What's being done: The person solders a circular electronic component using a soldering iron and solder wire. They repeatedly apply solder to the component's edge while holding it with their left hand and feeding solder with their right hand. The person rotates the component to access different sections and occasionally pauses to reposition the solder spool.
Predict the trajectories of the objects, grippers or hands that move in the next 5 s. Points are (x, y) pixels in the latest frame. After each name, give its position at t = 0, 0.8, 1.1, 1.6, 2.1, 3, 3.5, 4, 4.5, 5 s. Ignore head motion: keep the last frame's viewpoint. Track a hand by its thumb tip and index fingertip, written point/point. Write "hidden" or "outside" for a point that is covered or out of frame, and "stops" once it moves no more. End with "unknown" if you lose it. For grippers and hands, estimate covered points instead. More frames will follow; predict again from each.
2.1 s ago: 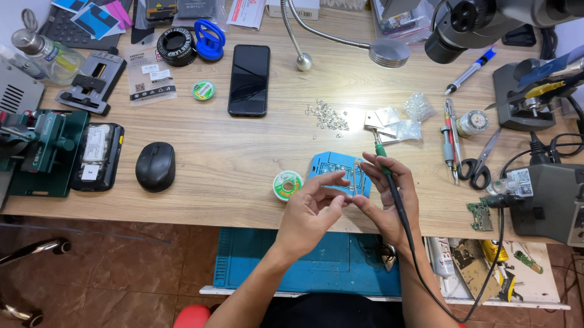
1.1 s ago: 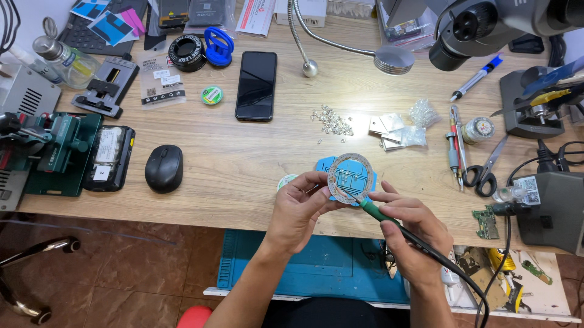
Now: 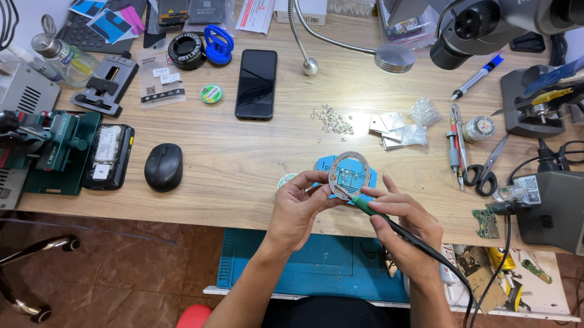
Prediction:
ring-shaped circuit board: (349, 176) (343, 177) (350, 199) (355, 192) (361, 189) (355, 183) (360, 185) (364, 191) (357, 183) (365, 181)
green and black soldering iron: (382, 218) (386, 213) (381, 189) (398, 187) (411, 189) (379, 211) (403, 196) (395, 188) (380, 186) (395, 185)
green-labelled solder wire spool: (287, 183) (287, 183) (287, 183) (287, 183) (287, 183) (287, 183) (287, 183) (287, 183) (290, 186) (299, 197)
left hand: (330, 188)/(332, 179) (328, 180)/(331, 184) (336, 182)/(346, 171) (342, 179)/(346, 166) (364, 208)/(372, 167) (341, 192)/(341, 187) (347, 196)/(347, 191) (360, 202)/(362, 191) (296, 192)/(295, 163) (312, 190)/(318, 195)
right hand: (373, 215)/(371, 210) (383, 215)/(378, 201) (355, 191)/(368, 173) (385, 179)/(389, 169) (378, 189)/(393, 176) (357, 209)/(352, 207) (361, 207)/(381, 190) (372, 210)/(385, 184) (346, 198)/(364, 180) (365, 195)/(379, 181)

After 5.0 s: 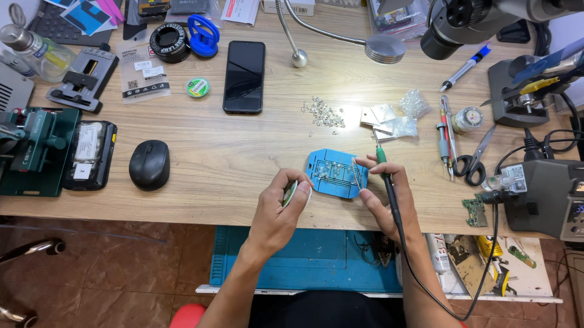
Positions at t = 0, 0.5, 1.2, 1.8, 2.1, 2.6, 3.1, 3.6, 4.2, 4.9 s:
ring-shaped circuit board: (357, 175) (349, 175) (350, 176) (350, 176) (350, 176) (350, 176) (350, 176) (350, 178) (345, 183) (344, 183)
green and black soldering iron: (387, 178) (375, 175) (381, 206) (381, 205) (381, 206) (379, 205) (382, 204) (373, 176) (392, 188) (378, 218)
green-labelled solder wire spool: (291, 193) (302, 200) (323, 196) (325, 195) (325, 195) (326, 195) (318, 188) (286, 172) (281, 170) (281, 170)
left hand: (304, 185)/(311, 191) (317, 192)/(317, 192) (329, 191)/(328, 186) (331, 191)/(329, 186) (331, 191)/(330, 186) (330, 191)/(329, 186) (322, 182)/(322, 177) (301, 175)/(303, 151) (334, 193)/(335, 175) (330, 191)/(332, 178)
right hand: (358, 189)/(371, 175) (342, 191)/(356, 166) (369, 199)/(369, 193) (367, 199)/(366, 192) (366, 198)/(366, 192) (366, 199)/(366, 193) (368, 200)/(369, 190) (340, 197)/(363, 160) (385, 191)/(385, 164) (371, 213)/(368, 207)

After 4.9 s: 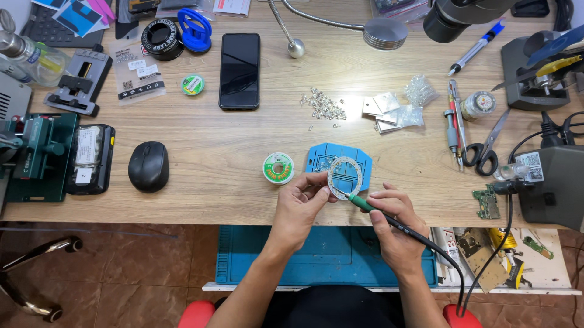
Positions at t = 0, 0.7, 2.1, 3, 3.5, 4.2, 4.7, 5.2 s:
ring-shaped circuit board: (345, 179) (343, 178) (342, 179) (347, 179) (348, 172) (342, 172) (278, 148) (262, 192)
green and black soldering iron: (381, 215) (378, 216) (378, 217) (392, 200) (372, 173) (396, 193) (393, 193) (487, 216)
left hand: (330, 188)/(332, 174) (328, 187)/(331, 173) (328, 187)/(330, 175) (325, 186)/(332, 175) (311, 166)/(314, 147) (350, 194)/(344, 142) (262, 161)/(279, 130) (278, 209)/(242, 179)
right hand: (373, 210)/(370, 204) (368, 212)/(366, 205) (368, 213)/(364, 207) (393, 214)/(384, 187) (339, 195)/(361, 153) (391, 191)/(393, 176) (391, 188)/(389, 179) (482, 222)/(486, 210)

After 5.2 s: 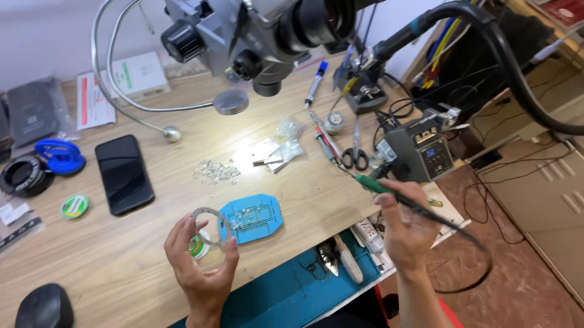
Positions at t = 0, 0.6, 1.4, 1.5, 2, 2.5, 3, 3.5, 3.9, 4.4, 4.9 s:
ring-shaped circuit board: (211, 227) (236, 204) (277, 186) (276, 186) (277, 184) (273, 191) (275, 195) (270, 186) (263, 184) (255, 187) (226, 181)
green and black soldering iron: (388, 191) (508, 133) (530, 128) (528, 131) (524, 125) (520, 139) (520, 139) (520, 139) (520, 139) hidden hidden
blue and silver desoldering pump: (316, 85) (316, 85) (316, 85) (316, 85) (316, 85) (316, 85) (319, 102) (322, 116) (312, 155) (299, 162) (304, 160)
left hand: (231, 239)/(189, 220) (253, 220)/(217, 193) (287, 203)/(265, 172) (285, 204)/(266, 174) (285, 204)/(267, 171) (282, 208)/(263, 176) (287, 213)/(262, 182) (282, 203)/(259, 174) (274, 201)/(250, 169) (269, 204)/(231, 170) (244, 193)/(208, 170)
right hand: (384, 196)/(384, 187) (516, 131)/(510, 130) (524, 123)/(527, 117) (519, 121)/(521, 117) (514, 117)/(515, 112) (525, 185)/(505, 194) (356, 76)/(366, 66) (322, 125)/(323, 113) (310, 148)/(304, 162) (294, 166)/(295, 151) (274, 175)/(273, 172)

